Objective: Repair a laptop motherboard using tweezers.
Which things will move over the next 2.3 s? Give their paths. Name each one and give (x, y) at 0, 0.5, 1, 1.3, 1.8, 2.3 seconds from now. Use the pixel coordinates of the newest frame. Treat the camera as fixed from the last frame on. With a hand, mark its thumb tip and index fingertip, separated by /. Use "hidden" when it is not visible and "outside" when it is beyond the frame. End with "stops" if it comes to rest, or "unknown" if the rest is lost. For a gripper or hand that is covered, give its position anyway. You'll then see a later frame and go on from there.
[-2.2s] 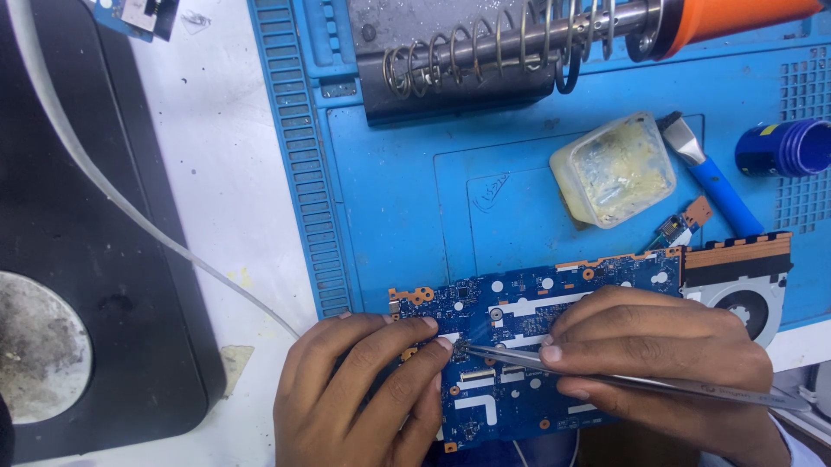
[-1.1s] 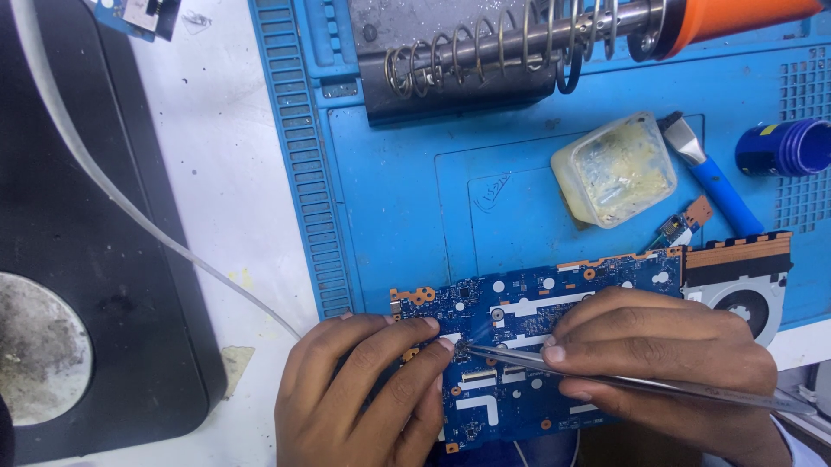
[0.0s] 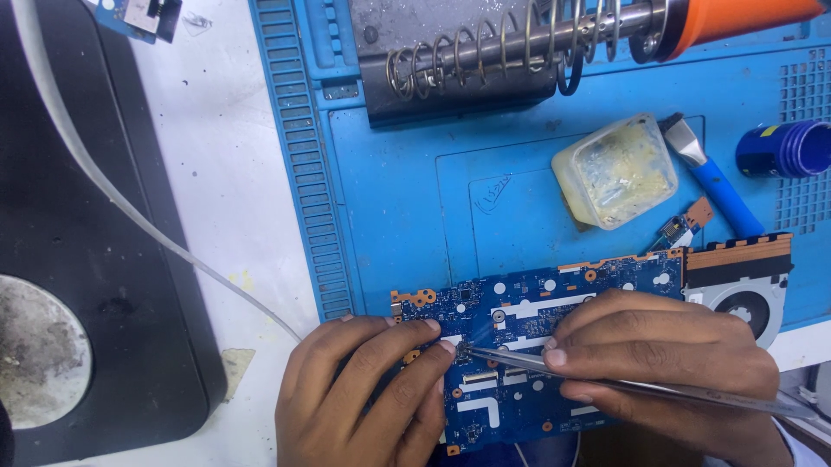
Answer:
long metal tweezers: (638, 385) (638, 387) (639, 389) (638, 389) (639, 388) (668, 394)
right hand: (570, 393)/(552, 356) (570, 394)/(555, 356) (571, 397)/(555, 358) (572, 395)/(556, 358) (572, 394)/(555, 355) (596, 396)/(588, 356)

